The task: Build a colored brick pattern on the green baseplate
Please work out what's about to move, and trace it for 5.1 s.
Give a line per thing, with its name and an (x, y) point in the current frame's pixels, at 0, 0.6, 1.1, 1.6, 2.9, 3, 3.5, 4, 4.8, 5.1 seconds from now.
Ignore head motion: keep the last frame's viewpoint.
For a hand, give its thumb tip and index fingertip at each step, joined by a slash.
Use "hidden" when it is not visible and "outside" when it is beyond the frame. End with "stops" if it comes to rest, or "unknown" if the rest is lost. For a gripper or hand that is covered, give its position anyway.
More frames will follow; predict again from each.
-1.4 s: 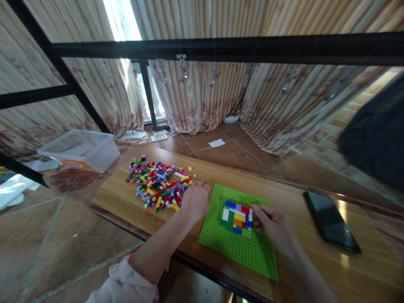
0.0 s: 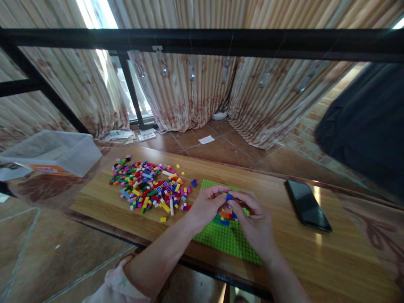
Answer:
blue square brick: (229, 198) (231, 204) (235, 208) stops
blue square brick: (194, 183) (194, 183) (194, 183) (194, 183) (194, 183) (194, 184) (195, 186) (206, 191) (228, 203) (230, 206)
left hand: (230, 195)/(235, 194) (222, 207)/(230, 211) (228, 213)/(235, 213) (229, 213)/(234, 214) (209, 194)/(214, 195) (200, 189)/(205, 188) (193, 189)/(197, 186) (193, 188)/(195, 186) (225, 205)/(230, 205) (227, 206)/(231, 207)
right hand: (231, 202)/(227, 195) (236, 210)/(232, 206) (236, 210)/(233, 206) (240, 202)/(240, 199) (244, 198)/(239, 199) (242, 198)/(239, 199) (240, 200)/(238, 201) (240, 200)/(238, 201) (235, 208)/(231, 202) (231, 209)/(226, 203)

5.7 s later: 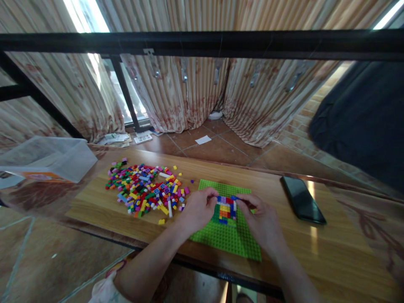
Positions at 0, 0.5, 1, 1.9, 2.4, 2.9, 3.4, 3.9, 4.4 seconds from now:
blue square brick: (234, 199) (237, 203) (234, 213) stops
left hand: (214, 199)/(219, 200) (219, 204)/(224, 207) (222, 208)/(224, 212) (229, 211)/(229, 214) (229, 211)/(228, 214) (230, 212)/(227, 216) (226, 210)/(227, 211) (180, 192)/(187, 195) (163, 208)/(174, 210)
right hand: (238, 201)/(234, 199) (240, 205)/(237, 204) (238, 214)/(234, 213) (243, 206)/(241, 212) (235, 206)/(235, 214) (234, 207)/(234, 217) (241, 199)/(237, 210) (244, 199)/(241, 206) (239, 202)/(239, 210)

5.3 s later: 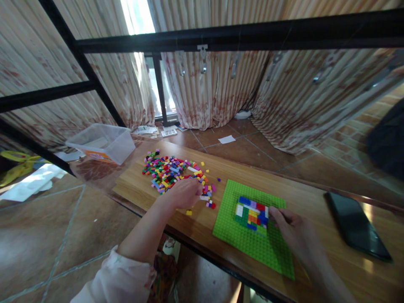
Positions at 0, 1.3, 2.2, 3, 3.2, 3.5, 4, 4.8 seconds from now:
long white brick: (204, 198) (262, 219) (261, 220) (258, 218) stops
magenta brick: (214, 189) (214, 189) (214, 189) (214, 189) (214, 189) (214, 189) (214, 189) (221, 185)
left hand: (198, 196)/(197, 199) (255, 216)/(255, 219) (256, 216)/(256, 222) (243, 204)/(249, 209) (241, 202)/(246, 206) (225, 190)/(229, 193) (204, 192)/(210, 194) (221, 188)/(221, 188)
right hand: (270, 209)/(266, 215) (276, 209)/(271, 221) (265, 215)/(263, 221) (268, 210)/(266, 223) (264, 214)/(263, 221) (268, 212)/(265, 222) stops

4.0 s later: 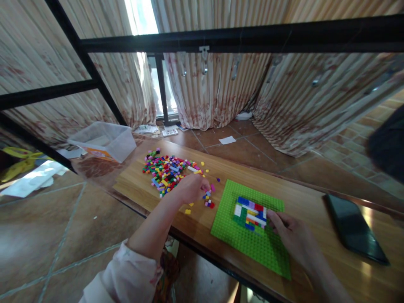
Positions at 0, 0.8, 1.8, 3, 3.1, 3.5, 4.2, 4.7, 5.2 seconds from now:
magenta brick: (213, 189) (220, 184) (256, 206) (256, 207) (257, 207) (255, 206) (254, 206) (255, 211) (255, 211)
left hand: (203, 191)/(209, 194) (220, 187)/(220, 188) (254, 207)/(261, 205) (249, 204)/(251, 203) (250, 204)/(251, 203) (250, 205)/(251, 204) (250, 201)/(251, 202) (203, 183)/(207, 185) (190, 172)/(194, 171)
right hand: (268, 212)/(266, 225) (267, 211)/(264, 222) (263, 210)/(256, 205) (263, 207)/(258, 210) stops

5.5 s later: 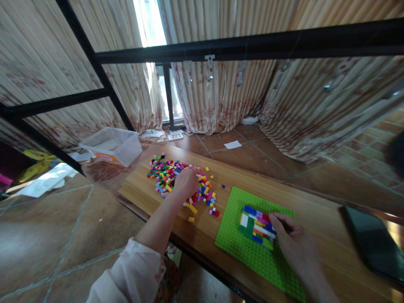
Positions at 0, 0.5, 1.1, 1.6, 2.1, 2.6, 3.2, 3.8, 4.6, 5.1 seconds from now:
left hand: (195, 178)/(200, 175) (200, 176)/(203, 176) (257, 213)/(258, 216) (262, 219)/(258, 221) (261, 220)/(258, 223) (261, 221)/(256, 225) (260, 222)/(257, 227) (257, 221)/(253, 225) (257, 217)/(258, 224) (254, 217)/(259, 220)

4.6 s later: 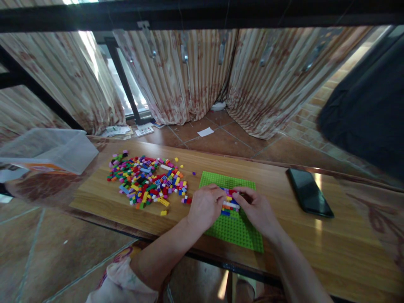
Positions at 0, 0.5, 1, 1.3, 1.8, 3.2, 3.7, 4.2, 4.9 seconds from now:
left hand: (224, 196)/(226, 202) (221, 197)/(226, 198) (220, 197)/(221, 200) (220, 196)/(221, 199) (220, 197)/(222, 198) (219, 197)/(222, 202) (208, 186)/(213, 188) (171, 176)/(178, 176) (180, 178)/(182, 180)

